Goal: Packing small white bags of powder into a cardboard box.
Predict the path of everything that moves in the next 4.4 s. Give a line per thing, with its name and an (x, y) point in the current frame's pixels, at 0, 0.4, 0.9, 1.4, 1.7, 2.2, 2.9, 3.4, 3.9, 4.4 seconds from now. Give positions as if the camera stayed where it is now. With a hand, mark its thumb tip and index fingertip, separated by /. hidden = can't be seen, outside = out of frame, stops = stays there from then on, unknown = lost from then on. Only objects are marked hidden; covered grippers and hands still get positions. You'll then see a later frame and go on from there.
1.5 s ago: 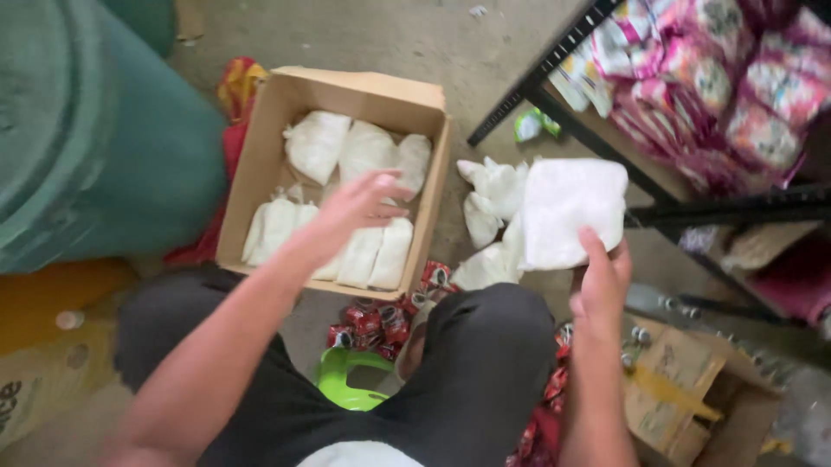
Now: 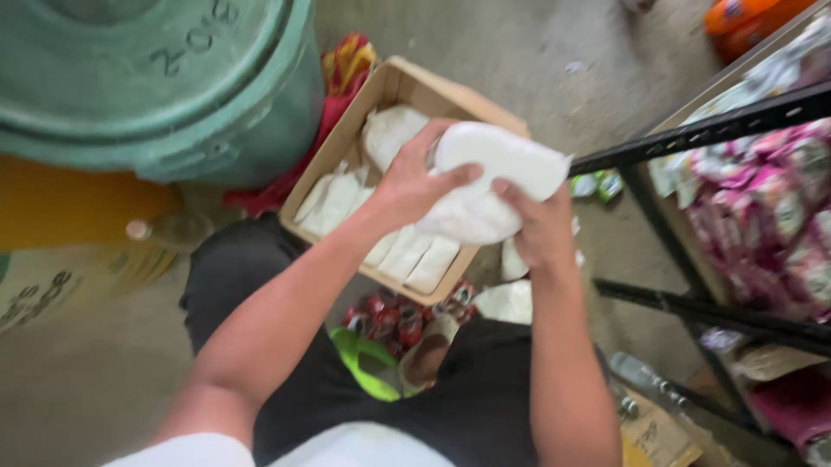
white powder bag: (493, 182) (489, 173) (452, 152) (409, 183) (381, 173) (387, 174) (380, 192) (368, 180) (357, 162) (357, 162)
left hand: (480, 173)/(466, 129) (473, 159)/(461, 116) (436, 132)/(410, 111) (403, 177)/(390, 154) (375, 160)/(360, 143) (376, 152)/(361, 148) (369, 170)/(375, 160) (390, 196)/(399, 195) (467, 115)/(503, 113) (443, 138)/(432, 128)
right hand: (497, 186)/(510, 153) (512, 179)/(507, 154) (477, 153)/(490, 131) (428, 204)/(437, 184) (410, 222)/(412, 194) (393, 245)/(389, 208) (397, 251)/(395, 217) (404, 251)/(403, 219) (444, 143)/(480, 99) (531, 173)/(539, 158)

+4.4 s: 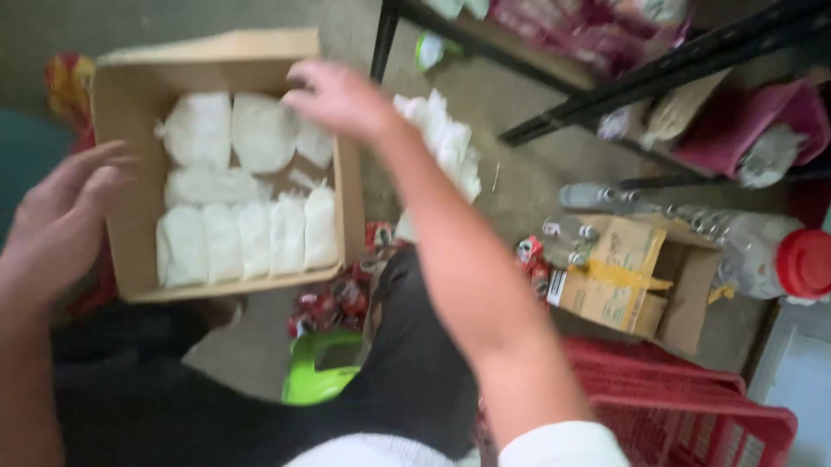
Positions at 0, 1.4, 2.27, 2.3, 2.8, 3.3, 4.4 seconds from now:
white powder bag: (453, 153) (452, 154) (194, 219) (190, 222) (105, 245) (101, 273) (198, 172)
left hand: (107, 173)/(124, 156) (216, 219)/(202, 186) (122, 209)/(133, 162) (124, 215)/(131, 168) (100, 248)/(72, 215) (95, 277)/(48, 209) (69, 220)/(0, 196)
right hand: (287, 106)/(292, 78) (451, 162)/(464, 153) (284, 230)/(261, 165) (272, 228)/(255, 169) (171, 236)/(155, 176) (161, 229)/(162, 194) (232, 149)/(197, 138)

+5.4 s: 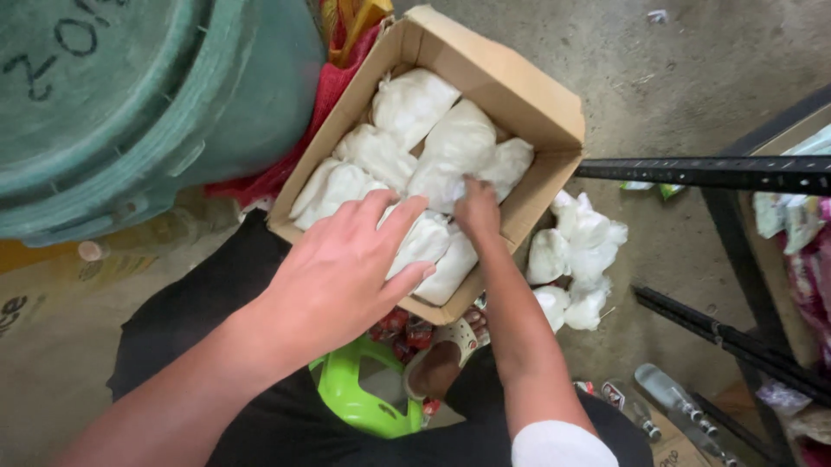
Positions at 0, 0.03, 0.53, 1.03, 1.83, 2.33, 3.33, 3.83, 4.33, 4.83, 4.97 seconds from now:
white powder bag: (439, 182) (443, 180) (443, 187) (431, 189) (470, 218) stops
white powder bag: (549, 306) (549, 306) (549, 306) (549, 306) (549, 306) (531, 332) (645, 300) (525, 213) (511, 221) (523, 235) (522, 242)
left hand: (426, 268)/(416, 195) (426, 268)/(416, 195) (429, 272)/(421, 204) (429, 275)/(429, 215) (428, 294)/(435, 245) (435, 273)/(441, 230) (530, 314)/(517, 248) (520, 228)/(523, 178) (540, 224)/(537, 169) (546, 221)/(543, 178) (546, 222)/(543, 185)
right hand: (458, 206)/(460, 178) (461, 204)/(468, 176) (468, 203)/(481, 185) (442, 204)/(443, 171) (519, 338)/(550, 324) (514, 341)/(540, 337) (678, 347)/(692, 333) (599, 262)/(584, 231) (565, 230)/(538, 191) (571, 231)/(574, 196) (572, 235)/(566, 196)

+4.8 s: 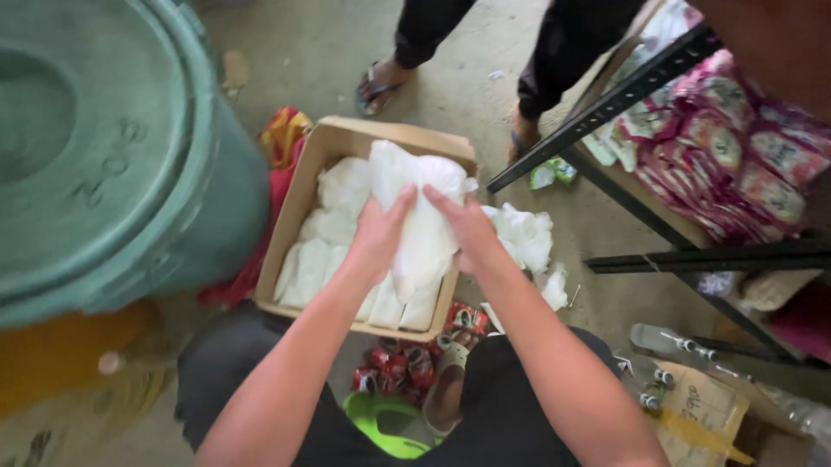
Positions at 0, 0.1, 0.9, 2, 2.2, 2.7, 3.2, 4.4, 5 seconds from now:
white powder bag: (419, 214) (423, 216) (425, 212) (462, 192) (464, 198) (434, 197) (431, 191) (359, 206) (335, 184)
left hand: (411, 188)/(408, 171) (412, 189)/(411, 175) (400, 182)/(411, 182) (271, 142)/(338, 176) (290, 149)/(352, 182) (405, 194)/(389, 161) (429, 209)/(406, 172) (368, 203)/(370, 206) (350, 226)/(345, 194)
right hand: (430, 189)/(434, 175) (430, 189)/(427, 176) (416, 196)/(451, 165) (482, 166)/(442, 164) (482, 173)/(443, 170) (459, 177)/(426, 167) (438, 187)/(418, 178) (378, 221)/(386, 205) (371, 248)/(365, 234)

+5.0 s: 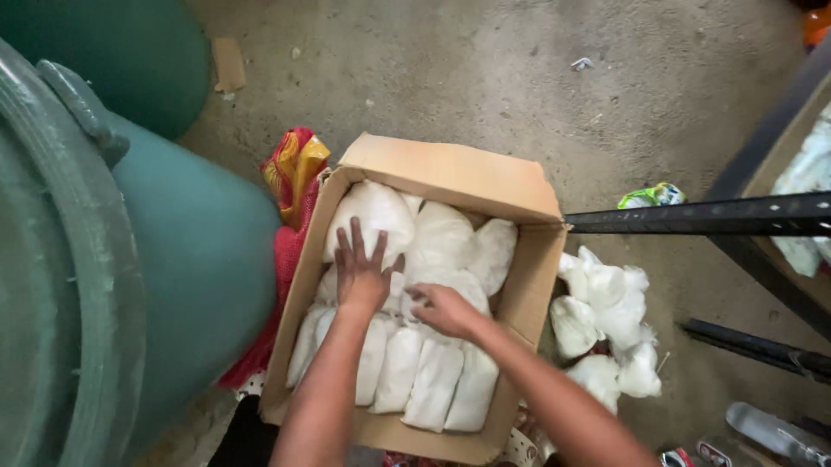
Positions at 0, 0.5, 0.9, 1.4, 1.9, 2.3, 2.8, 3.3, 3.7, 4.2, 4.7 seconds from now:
white powder bag: (371, 227) (367, 244) stops
white powder bag: (639, 366) (639, 366) (639, 366) (638, 379) outside outside outside outside outside outside outside
left hand: (391, 266)/(385, 227) (390, 326)/(404, 305) (382, 395)/(395, 358) (388, 441)/(408, 403) outside outside/(514, 445) outside outside/(474, 423) outside/(494, 407) outside/(548, 437) (493, 437)/(491, 385)
right hand: (417, 306)/(410, 282) (595, 350)/(591, 342) (615, 394)/(645, 388) (614, 374)/(635, 369) outside/(775, 446) outside/(591, 438) outside/(517, 436) (537, 433)/(527, 384) (571, 431)/(542, 380) (647, 391)/(610, 345) (529, 459)/(557, 359)

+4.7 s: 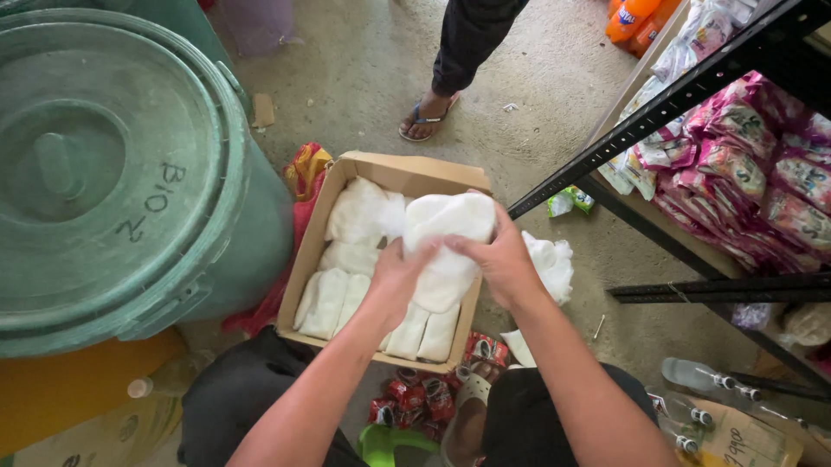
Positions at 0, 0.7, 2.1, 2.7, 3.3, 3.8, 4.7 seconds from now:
white powder bag: (447, 246) (451, 255) (420, 245) (443, 219) (433, 232) (436, 230) (445, 222)
white powder bag: (518, 346) (518, 346) (518, 346) (518, 346) (518, 346) (518, 346) (502, 336)
left hand: (432, 238)/(434, 234) (437, 239)/(444, 232) (404, 216)/(401, 206) (428, 225)/(416, 203) (423, 231)/(412, 222) (434, 258)/(426, 239) (369, 274)/(374, 247)
right hand: (450, 240)/(464, 200) (473, 227)/(472, 209) (424, 266)/(431, 222) (451, 240)/(465, 200) (522, 250)/(527, 209) (538, 244)/(544, 207) (504, 329)/(532, 308)

